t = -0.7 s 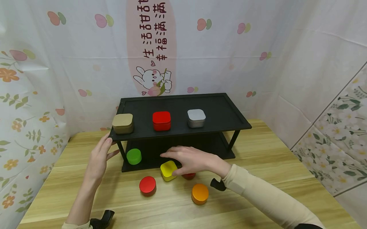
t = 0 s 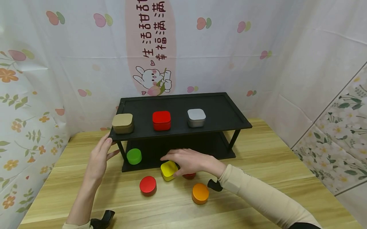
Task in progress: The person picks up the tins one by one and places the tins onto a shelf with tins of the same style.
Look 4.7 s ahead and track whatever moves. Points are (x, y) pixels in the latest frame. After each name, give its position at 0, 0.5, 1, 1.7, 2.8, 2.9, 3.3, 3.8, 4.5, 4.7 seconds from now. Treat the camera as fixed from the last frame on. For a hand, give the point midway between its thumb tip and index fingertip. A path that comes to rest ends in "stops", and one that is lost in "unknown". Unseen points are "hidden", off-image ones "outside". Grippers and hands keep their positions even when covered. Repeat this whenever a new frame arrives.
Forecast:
yellow square tin: (169, 171) (169, 171) (168, 171) (169, 169) (182, 163) (185, 162) (193, 159) (207, 152) (228, 137) (232, 130)
right hand: (169, 169) (169, 172) (169, 172) (169, 170) (183, 163) (185, 162) (192, 161) (207, 153) (228, 137) (233, 130)

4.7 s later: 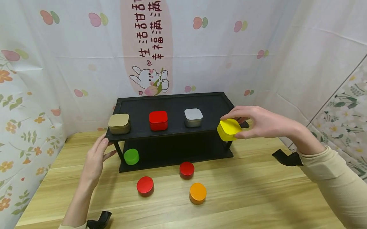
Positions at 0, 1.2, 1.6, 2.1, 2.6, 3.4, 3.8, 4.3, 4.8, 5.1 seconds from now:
yellow square tin: (229, 130) (230, 115) (227, 115) stops
right hand: (230, 130) (231, 113) (228, 114) (227, 113) (227, 113) (227, 112) (228, 109) (236, 112) (243, 118) (244, 127)

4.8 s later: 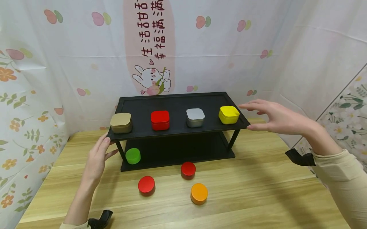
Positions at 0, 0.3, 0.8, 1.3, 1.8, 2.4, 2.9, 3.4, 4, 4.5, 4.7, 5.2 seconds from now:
dark red round tin: (188, 170) (188, 170) (188, 170) (188, 170) (188, 170) (188, 170) (188, 170) (188, 170) (188, 170) (187, 170) (185, 168) (178, 163)
right hand: (245, 119) (247, 127) (237, 137) (217, 151) (208, 156) (197, 162) (190, 165) (187, 168) (186, 173) (185, 173) (183, 171) (176, 166)

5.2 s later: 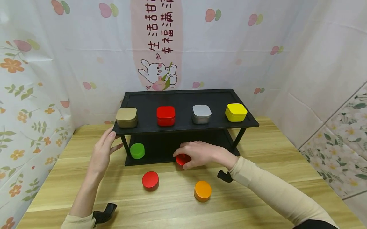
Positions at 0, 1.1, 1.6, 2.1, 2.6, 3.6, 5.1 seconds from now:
dark red round tin: (183, 160) (173, 151) (170, 149) stops
right hand: (181, 163) (171, 153) (167, 150) (165, 148) (164, 148) (163, 148) (190, 154)

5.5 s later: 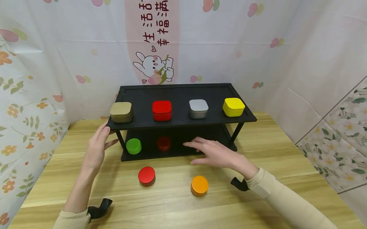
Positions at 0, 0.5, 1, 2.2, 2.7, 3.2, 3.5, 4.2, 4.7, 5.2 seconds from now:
orange round tin: (200, 186) (200, 186) (200, 186) (199, 187) (199, 184) (202, 173) (203, 168) (202, 159) (200, 152) (198, 148)
right hand: (189, 156) (192, 163) (193, 173) (196, 189) (196, 185) (199, 175) (201, 169) (199, 159) (197, 151) (196, 146)

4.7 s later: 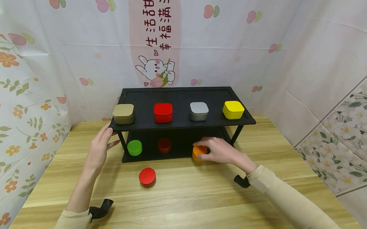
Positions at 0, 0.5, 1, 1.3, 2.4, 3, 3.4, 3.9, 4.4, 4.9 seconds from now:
orange round tin: (200, 153) (199, 150) (197, 146) (196, 145) (195, 143) stops
right hand: (197, 153) (197, 148) (195, 144) (193, 143) (193, 142) (191, 139) (185, 140) (178, 144) (171, 147) (165, 150)

